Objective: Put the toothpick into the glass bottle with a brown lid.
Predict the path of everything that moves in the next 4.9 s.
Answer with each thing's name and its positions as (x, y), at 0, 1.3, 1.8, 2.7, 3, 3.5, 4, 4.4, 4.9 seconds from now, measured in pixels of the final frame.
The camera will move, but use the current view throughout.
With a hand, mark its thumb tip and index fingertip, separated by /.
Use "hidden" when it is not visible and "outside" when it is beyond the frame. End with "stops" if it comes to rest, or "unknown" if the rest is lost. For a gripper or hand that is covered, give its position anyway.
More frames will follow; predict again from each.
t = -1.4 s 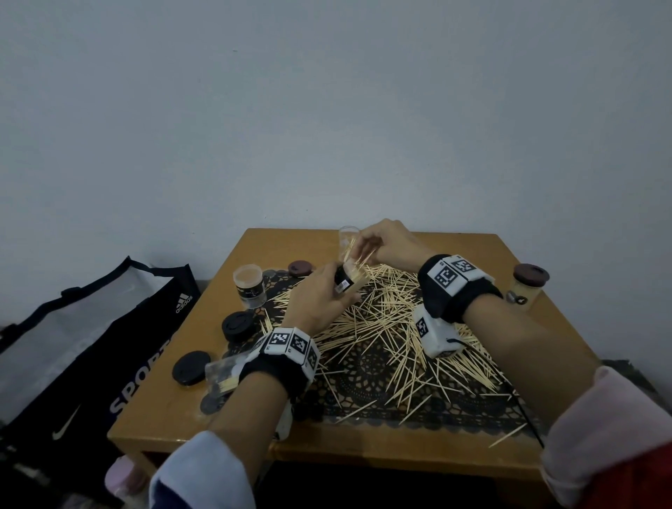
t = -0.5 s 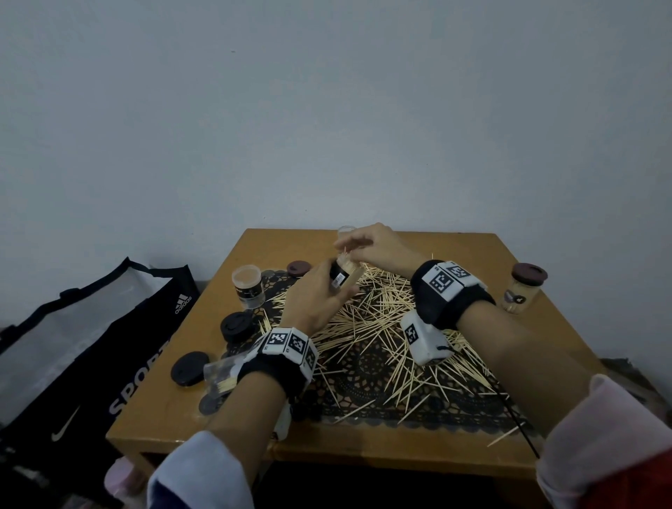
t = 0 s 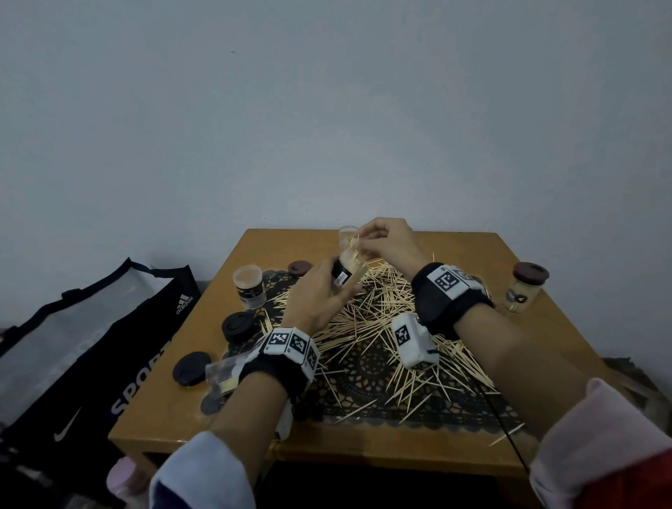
small clear bottle with black label: (343, 270) (337, 268) (347, 271) (347, 283) stops
left hand: (365, 281)/(344, 260) (355, 280)/(335, 263) (353, 297)/(339, 248) (355, 302)/(343, 270) (355, 302)/(342, 271) (354, 303)/(342, 271) (354, 304)/(342, 273) (359, 305)/(342, 273) (353, 303)/(338, 272)
right hand: (357, 248)/(358, 239) (342, 254)/(337, 246) (361, 276)/(358, 258) (382, 328)/(372, 287) (371, 325)/(376, 284) (371, 326)/(374, 286) (376, 319)/(381, 310) (376, 311)/(380, 308) (377, 309)/(379, 299)

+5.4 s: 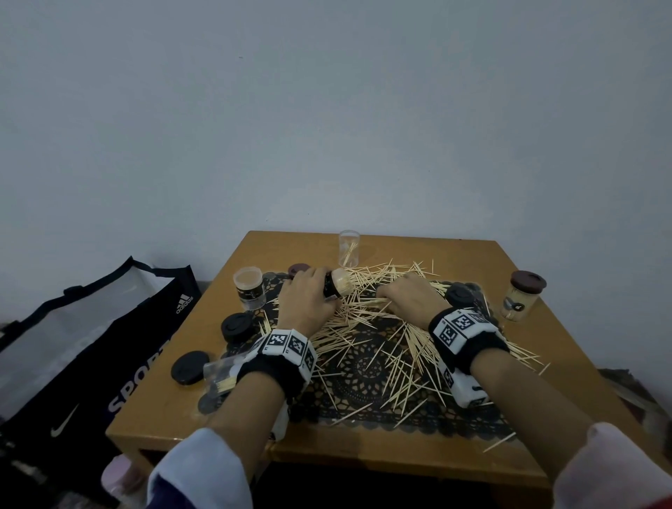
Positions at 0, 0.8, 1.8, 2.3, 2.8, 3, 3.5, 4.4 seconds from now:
small clear bottle with black label: (335, 283) (342, 286) (350, 292) stops
small bunch of toothpicks: (373, 301) (362, 278) (366, 285) (367, 287) (370, 285) (367, 286) (368, 286) hidden
left hand: (341, 298)/(330, 269) (350, 303)/(341, 272) (359, 308)/(349, 279) (359, 307)/(349, 277) (361, 308)/(350, 278) (365, 306)/(352, 281) (366, 305)/(351, 280) (369, 306)/(352, 290)
right hand: (383, 296)/(379, 298) (385, 288)/(368, 276) (384, 296)/(365, 276) (383, 296)/(369, 273) (380, 283)/(372, 278) (380, 290)/(364, 275) (380, 293)/(364, 279) (384, 300)/(345, 249)

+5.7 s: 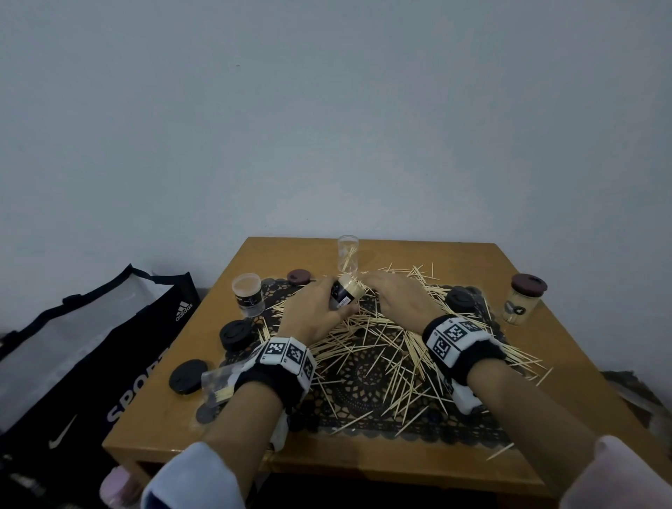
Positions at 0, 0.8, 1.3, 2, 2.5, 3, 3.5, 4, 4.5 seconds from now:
small clear bottle with black label: (343, 292) (352, 295) (345, 292) (336, 288) (335, 290) (329, 287) (329, 287) (345, 291) (351, 295)
small bunch of toothpicks: hidden hidden hidden hidden (361, 318) (357, 307) (355, 283) (356, 284) (363, 291)
left hand: (361, 303)/(339, 293) (367, 311)/(352, 284) (360, 305)/(344, 280) (348, 299)/(331, 279) (350, 303)/(330, 281) (337, 302)/(323, 277) (330, 304)/(327, 276) (353, 308)/(344, 281) (359, 314)/(353, 280)
right hand: (383, 293)/(354, 272) (365, 279)/(358, 263) (363, 280)/(366, 273) (355, 335)/(357, 305) (364, 320)/(368, 315) (361, 301)/(369, 307) (365, 284)/(376, 297) (376, 305)/(359, 284) (367, 283)/(356, 267)

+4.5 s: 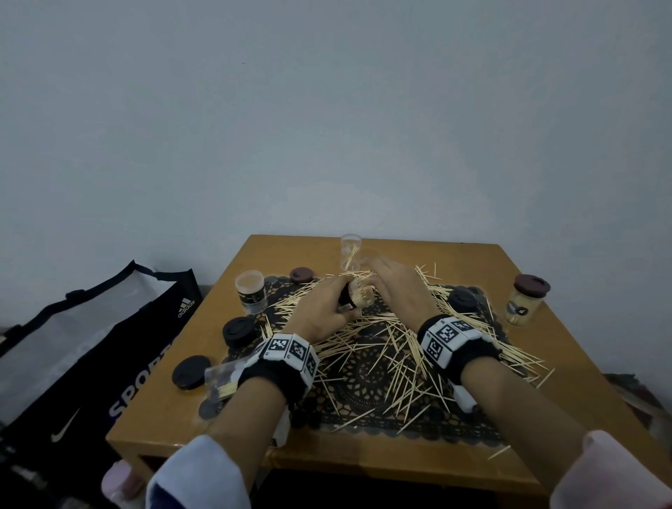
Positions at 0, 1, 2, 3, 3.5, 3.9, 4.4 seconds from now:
small clear bottle with black label: (354, 294) (357, 290) (336, 283) (337, 287) (347, 292) (350, 293) (357, 298)
small bunch of toothpicks: hidden hidden hidden (374, 306) (359, 286) (359, 287) (367, 293)
left hand: (362, 312)/(356, 278) (367, 308)/(358, 279) (351, 294)/(336, 278) (351, 297)/(333, 282) (356, 310)/(348, 283) (360, 309)/(351, 284) (365, 318)/(360, 291)
right hand: (369, 282)/(359, 266) (374, 275)/(369, 270) (366, 316)/(365, 288) (379, 298)/(382, 303) (371, 296)/(366, 290) (373, 288)/(359, 284) (369, 287)/(366, 287)

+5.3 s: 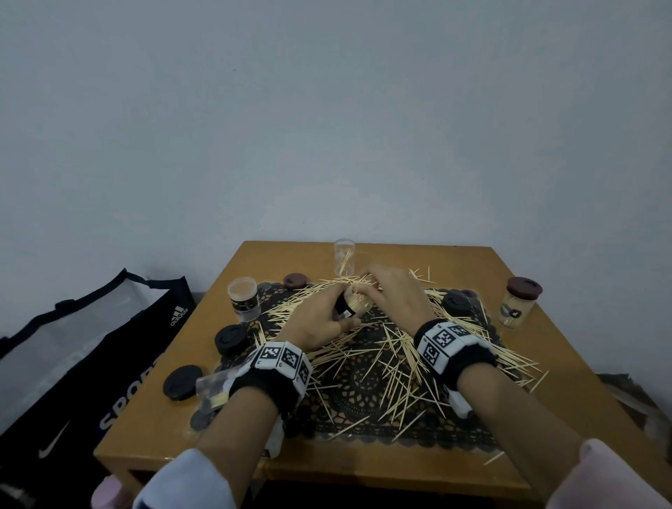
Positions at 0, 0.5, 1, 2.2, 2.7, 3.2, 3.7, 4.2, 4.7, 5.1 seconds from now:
small clear bottle with black label: (351, 302) (341, 293) (328, 286) (325, 292) (337, 294) (344, 297) (347, 298) (347, 298) (345, 296) (352, 300)
small bunch of toothpicks: hidden hidden (356, 297) (346, 284) (346, 285) (350, 287) (356, 289) (357, 290) (355, 286) (360, 288)
left hand: (362, 320)/(355, 294) (356, 305)/(342, 287) (352, 294)/(320, 261) (324, 308)/(323, 279) (342, 313)/(337, 281) (351, 315)/(344, 285) (359, 316)/(351, 290) (361, 315)/(350, 290) (357, 314)/(348, 288) (363, 321)/(355, 289)
right hand: (353, 284)/(360, 275) (362, 282)/(346, 262) (364, 304)/(346, 289) (355, 283)/(358, 281) (355, 292)/(356, 286) (367, 290)/(355, 287) (364, 286)/(349, 281) (359, 282)/(354, 283) (367, 287)/(355, 280) (362, 280)/(358, 275)

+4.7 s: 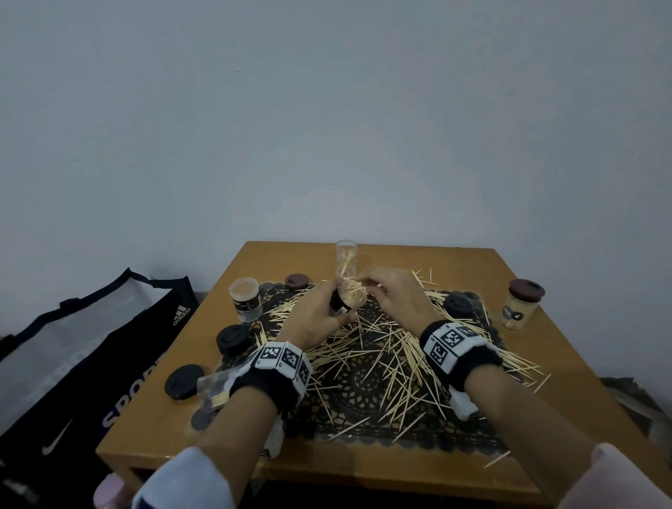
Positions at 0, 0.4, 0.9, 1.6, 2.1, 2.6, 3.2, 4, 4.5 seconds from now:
small clear bottle with black label: (346, 297) (353, 301) (344, 298) (344, 294) (347, 295) (339, 293) (324, 287) stops
left hand: (358, 315)/(349, 289) (364, 322)/(356, 290) (352, 319)/(345, 286) (355, 316)/(344, 284) (357, 319)/(346, 287) (356, 312)/(338, 282) (335, 299)/(314, 278) (338, 301)/(318, 277) (339, 303)/(320, 280)
right hand: (368, 289)/(357, 281) (364, 281)/(360, 276) (362, 288)/(353, 280) (359, 285)/(354, 282) (360, 275)/(356, 274) (351, 290)/(342, 285) (380, 329)/(340, 312) (349, 334)/(343, 311) (350, 326)/(353, 322)

